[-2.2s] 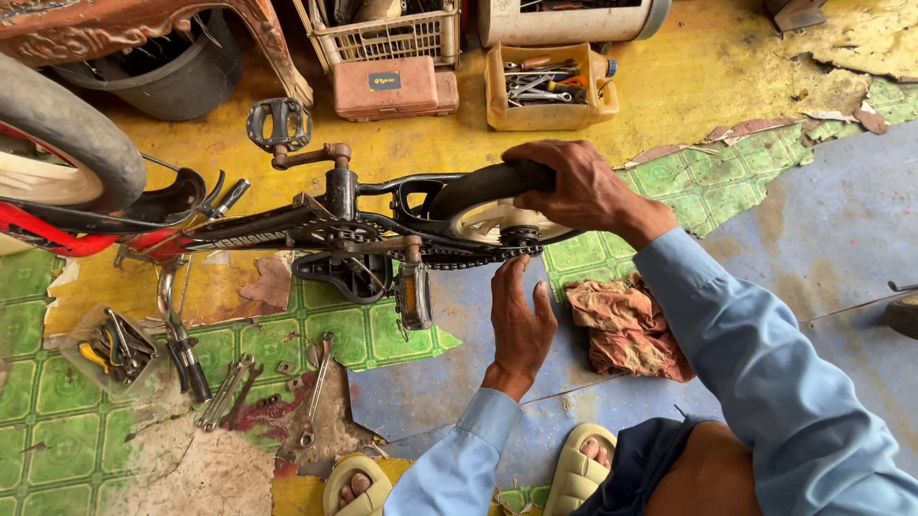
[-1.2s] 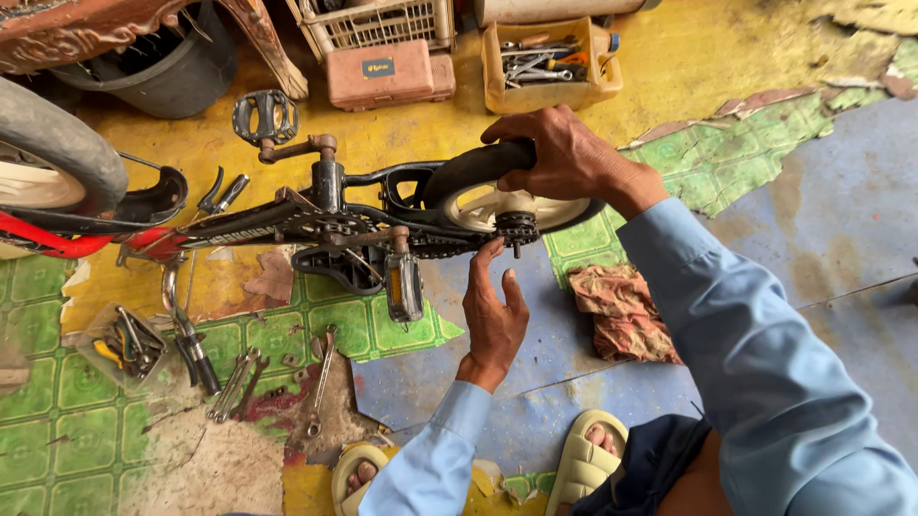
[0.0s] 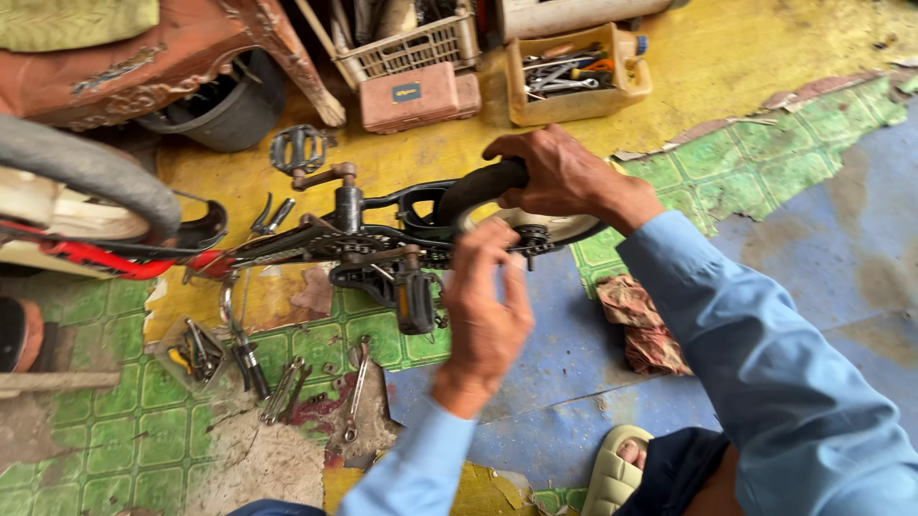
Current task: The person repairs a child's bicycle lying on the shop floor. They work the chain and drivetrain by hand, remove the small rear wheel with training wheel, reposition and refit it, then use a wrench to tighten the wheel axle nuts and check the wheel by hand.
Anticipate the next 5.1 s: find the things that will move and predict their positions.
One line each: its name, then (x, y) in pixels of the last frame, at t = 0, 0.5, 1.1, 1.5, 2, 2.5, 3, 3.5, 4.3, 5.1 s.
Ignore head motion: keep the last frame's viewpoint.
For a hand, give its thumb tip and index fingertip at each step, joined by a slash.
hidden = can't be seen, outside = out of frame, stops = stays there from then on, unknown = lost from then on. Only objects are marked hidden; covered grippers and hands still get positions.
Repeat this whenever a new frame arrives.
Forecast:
small bicycle wheel with black tire: (516, 212) (521, 211) (523, 205) (521, 206) (526, 206) (523, 204) (523, 203) (525, 203) (520, 204) (498, 206)
bicycle chain: (430, 259) (430, 259) (430, 259) (455, 260) (466, 264) (466, 260) (472, 248) (472, 244) stops
left hand: (514, 255)/(511, 234) (467, 217)/(465, 164) (458, 210)/(459, 176) (455, 213)/(455, 178) (452, 212)/(452, 180) (451, 213)/(459, 172) (441, 216)/(451, 178) (443, 220)/(450, 179) (435, 216)/(447, 180) (311, 238)/(314, 220)
right hand: (507, 199)/(493, 156) (501, 199)/(497, 148) (552, 228)/(561, 224) (551, 252)/(549, 237) (551, 256)/(545, 235) (533, 251)/(526, 238) (536, 216)/(546, 209) (557, 236)/(560, 227) (544, 221)/(535, 202) (515, 200)/(519, 151)

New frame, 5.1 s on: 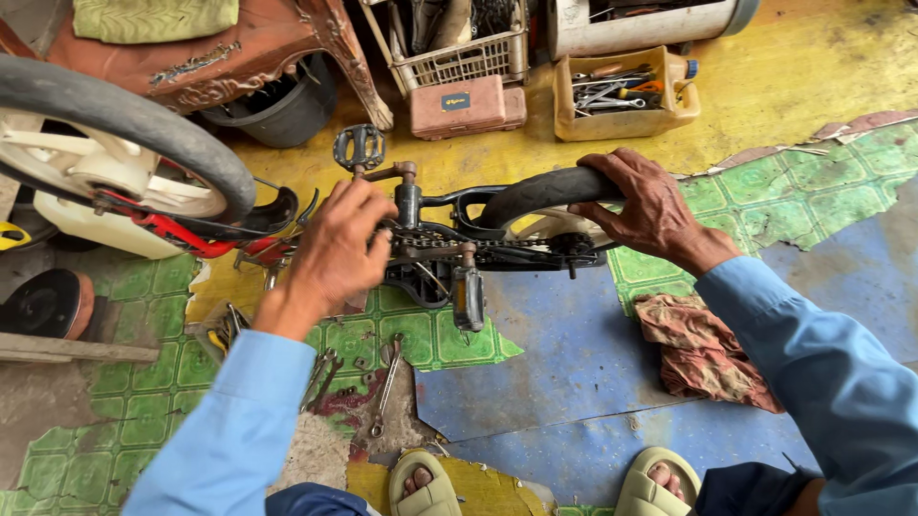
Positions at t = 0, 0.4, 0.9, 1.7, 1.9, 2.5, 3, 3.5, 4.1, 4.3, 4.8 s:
bicycle chain: (480, 245) (477, 246) (486, 246) (463, 232) (460, 239) (461, 237) (465, 240) (469, 241) stops
bicycle pedal and crank: (468, 297) (468, 297) (468, 297) (468, 297) (468, 297) (468, 297) (429, 290) (417, 291) stops
left hand: (381, 231)/(386, 214) (434, 238)/(431, 225) (430, 234)/(441, 237) (375, 234)/(384, 221) (375, 243)/(375, 228) (368, 242)/(363, 230) (369, 253)/(364, 246) (382, 258)/(371, 253) (419, 295)/(404, 288) (473, 314)/(465, 296) (554, 289)/(591, 295)
right hand: (575, 210)/(583, 164) (570, 212)/(577, 166) (575, 212)/(583, 165) (567, 212)/(572, 165) (566, 211)/(571, 163) (567, 212)/(574, 164) (564, 214)/(568, 165) (560, 213)/(566, 166) (571, 221)/(580, 157) (575, 199)/(588, 144) (660, 281)/(695, 269)

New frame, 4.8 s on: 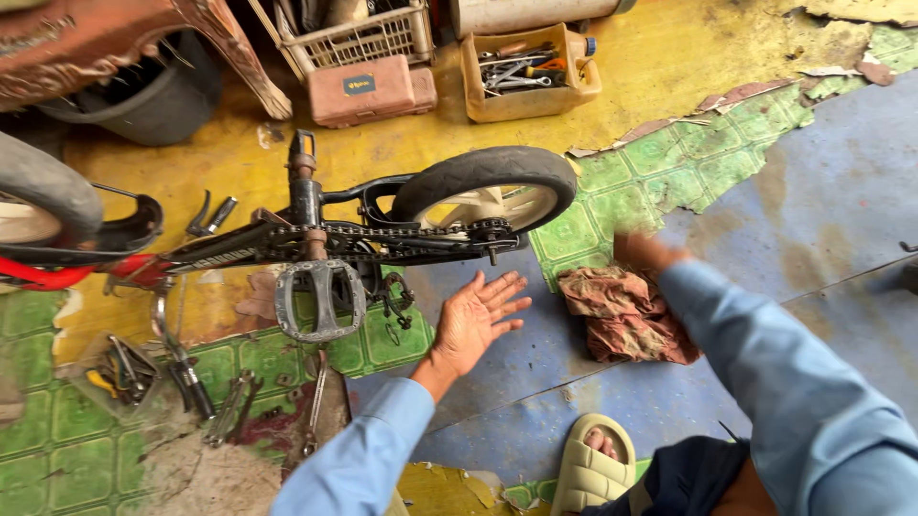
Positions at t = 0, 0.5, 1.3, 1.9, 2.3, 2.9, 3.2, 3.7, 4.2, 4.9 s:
reddish-brown rag: (625, 315) (529, 336) (493, 364) (501, 359) (523, 342) (511, 336) (525, 341) (538, 343) (579, 327) (596, 315)
left hand: (478, 275)/(516, 277) (508, 315)/(514, 307) (458, 319)/(475, 325) (460, 321)/(470, 323) (468, 315)/(487, 319) (498, 330)/(478, 323) (501, 337)/(493, 334) (506, 339)/(492, 340) (513, 338)/(496, 331) (513, 309)/(476, 267)
right hand: (580, 255)/(609, 240) (512, 319)/(503, 288) (468, 369)/(452, 316) (461, 358)/(452, 341) (476, 320)/(483, 307) (460, 307)/(462, 312) (462, 312)/(464, 315) (475, 326)/(469, 313) (517, 310)/(526, 298) (555, 267)/(573, 261)

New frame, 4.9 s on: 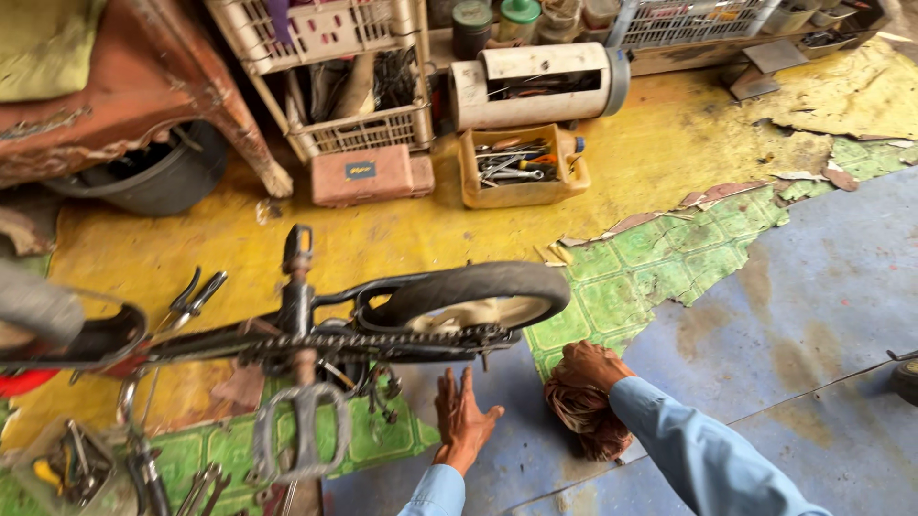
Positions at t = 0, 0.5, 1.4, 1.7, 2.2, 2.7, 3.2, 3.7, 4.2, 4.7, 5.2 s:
small bicycle wheel with black tire: (470, 304) (470, 304) (470, 304) (470, 304) (470, 304) (470, 304) (470, 304) (479, 302) (485, 304) stops
reddish-brown rag: (588, 410) (608, 380) stops
silver combination wrench: hidden hidden (504, 171) (504, 171) (503, 166) (507, 140) (572, 226) (535, 248) (547, 267) (556, 270) (554, 271)
left hand: (503, 409)/(466, 361) (495, 416)/(464, 370) (288, 370)/(245, 353) (288, 374)/(247, 360) (289, 372)/(253, 362) (378, 380)/(352, 368) (487, 405)/(470, 387) (437, 381)/(429, 376) (418, 362)/(391, 347) (453, 373)/(428, 359) (493, 385)/(476, 388)
right hand: (546, 369)/(565, 362) (548, 283)/(553, 281) (523, 167)/(519, 157) (510, 173)/(511, 169) (504, 171)/(507, 171) (502, 146)/(501, 137) (571, 243)/(576, 236) (527, 299)/(533, 246) (533, 308)/(536, 260) (543, 310)/(544, 262) (543, 308)/(544, 255)

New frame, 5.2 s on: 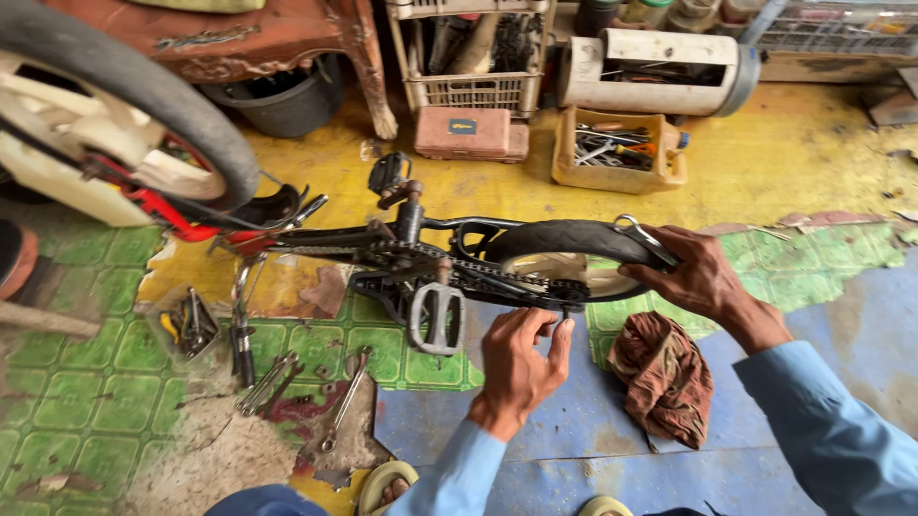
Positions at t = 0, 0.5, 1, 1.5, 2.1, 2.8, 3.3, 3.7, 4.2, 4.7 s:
bicycle pedal and crank: (435, 318) (417, 308) (401, 307) (396, 307) (378, 309) (344, 312) (360, 322) (357, 320) (367, 313) (433, 318)
silver combination wrench: (645, 241) (644, 243) (641, 247) (635, 250) (630, 252) (624, 263) (619, 263) (620, 264) (630, 258) (621, 258)
left hand: (572, 321)/(555, 322) (422, 330)/(428, 279) (405, 330)/(408, 278) (391, 329)/(398, 281) (374, 328)/(378, 283) (334, 334)/(340, 290) (349, 338)/(360, 304) (346, 334)/(359, 305) (348, 332)/(359, 295) (532, 306)/(533, 283)

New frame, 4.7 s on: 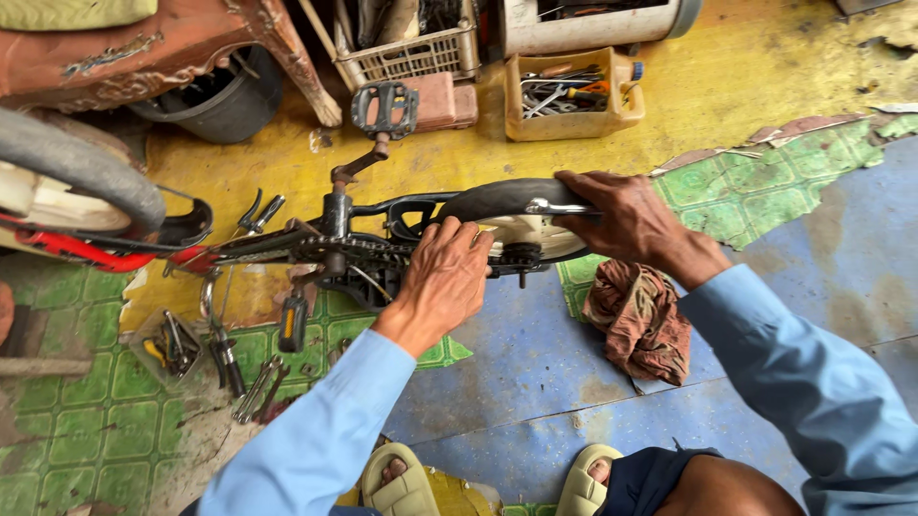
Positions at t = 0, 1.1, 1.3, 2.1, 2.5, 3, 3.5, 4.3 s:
small bicycle wheel with black tire: (519, 222) (507, 220) (508, 219) (491, 219) (489, 217) (491, 221) (510, 222) (509, 220)
silver combination wrench: (562, 209) (566, 215) (567, 215) (532, 206) (525, 203) (519, 208) (592, 289) (572, 362)
left hand: (480, 275)/(478, 250) (487, 269)/(478, 248) (488, 267)/(489, 238) (518, 262)/(530, 250) (513, 260)/(530, 243) (508, 258)/(517, 247) (520, 261)/(519, 258) (527, 262)/(523, 249)
right hand: (563, 221)/(559, 173) (549, 223)/(549, 175) (555, 223)/(553, 175) (525, 220)/(519, 174) (518, 221)/(513, 173) (516, 223)/(511, 176) (574, 293)/(580, 295) (526, 259)/(527, 242)

